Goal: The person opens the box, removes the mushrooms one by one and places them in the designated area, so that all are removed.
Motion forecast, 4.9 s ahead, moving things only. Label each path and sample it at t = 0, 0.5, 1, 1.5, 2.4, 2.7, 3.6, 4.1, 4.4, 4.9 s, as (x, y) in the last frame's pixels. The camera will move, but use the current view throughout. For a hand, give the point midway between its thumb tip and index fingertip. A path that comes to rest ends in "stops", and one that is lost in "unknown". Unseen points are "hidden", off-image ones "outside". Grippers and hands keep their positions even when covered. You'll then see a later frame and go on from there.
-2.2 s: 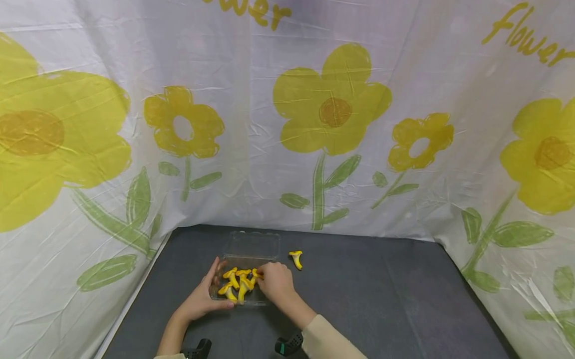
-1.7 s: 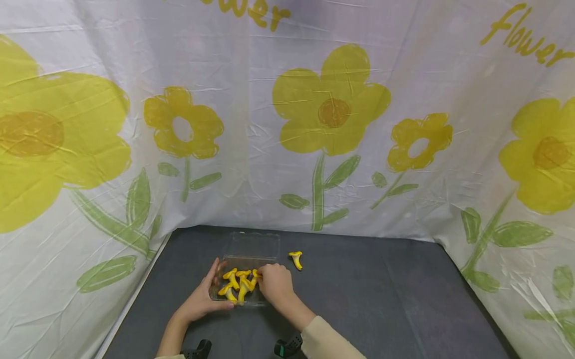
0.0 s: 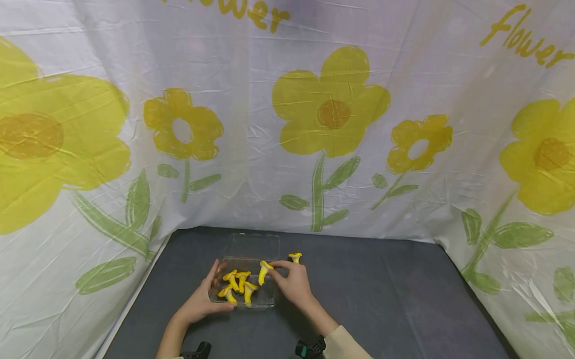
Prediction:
yellow chanterelle mushroom: (263, 270) (280, 264) (299, 262) (311, 262) stops
right hand: (262, 266) (278, 261) (298, 259) (310, 259) (308, 257) (309, 258) (309, 258) (308, 256) (303, 256) (286, 257)

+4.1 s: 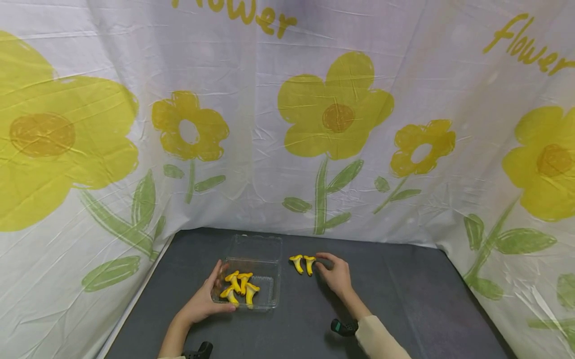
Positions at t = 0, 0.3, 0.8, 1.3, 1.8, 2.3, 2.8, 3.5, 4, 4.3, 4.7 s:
right hand: (310, 259) (305, 258) (289, 259) (272, 259) (259, 261) (250, 267) (246, 277) (246, 288) (247, 288) (247, 285) (249, 279)

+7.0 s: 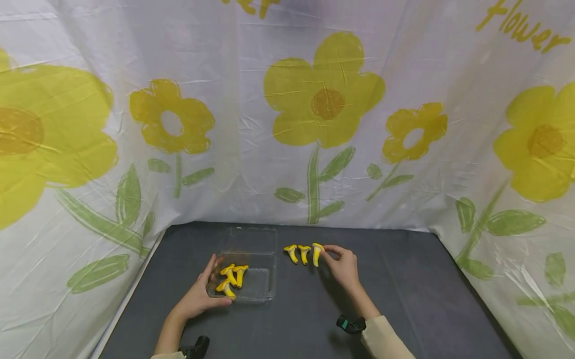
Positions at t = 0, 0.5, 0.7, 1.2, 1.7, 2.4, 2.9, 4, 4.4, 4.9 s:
right hand: (315, 249) (315, 249) (315, 250) (314, 251) (313, 250) (307, 246) (287, 247) (251, 255) (242, 257) (237, 264)

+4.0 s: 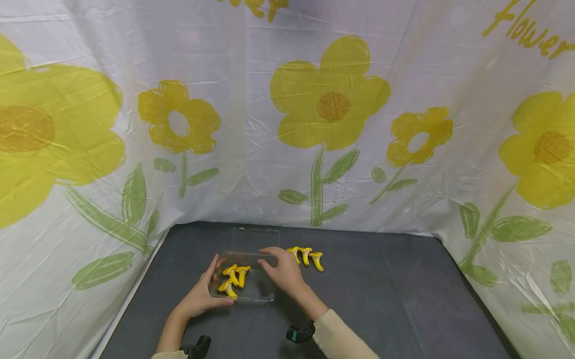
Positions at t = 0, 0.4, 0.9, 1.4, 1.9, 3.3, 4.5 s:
yellow chanterelle mushroom: (242, 274) (242, 274) (242, 274) (242, 274) (243, 275) (243, 272) (256, 265)
right hand: (254, 255) (245, 258) (240, 265) (239, 270) (239, 271) (241, 266) (254, 260)

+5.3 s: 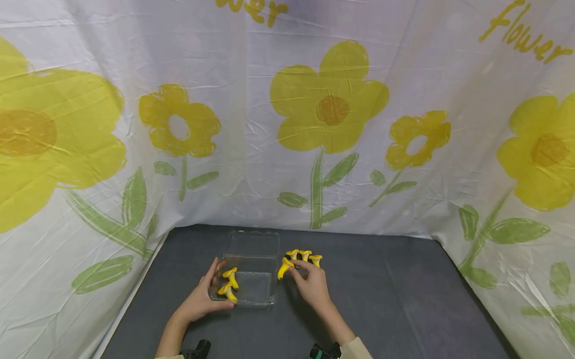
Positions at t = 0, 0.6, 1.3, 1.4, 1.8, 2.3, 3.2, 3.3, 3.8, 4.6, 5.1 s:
yellow chanterelle mushroom: (285, 267) (298, 276) (292, 277) stops
right hand: (283, 264) (294, 272) (289, 272) (290, 272) (293, 273) (292, 272) (277, 263) (273, 263) (256, 265) (234, 267) (227, 264)

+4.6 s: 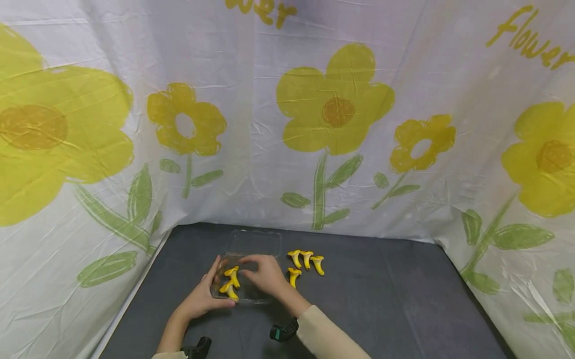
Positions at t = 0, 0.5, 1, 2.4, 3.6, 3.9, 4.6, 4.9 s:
yellow chanterelle mushroom: (233, 274) (233, 274) (233, 276) (239, 272) (282, 274) (295, 274) (310, 282) (308, 281)
right hand: (236, 266) (229, 263) (227, 269) (236, 267) (278, 270) (292, 270) (306, 277) (305, 275)

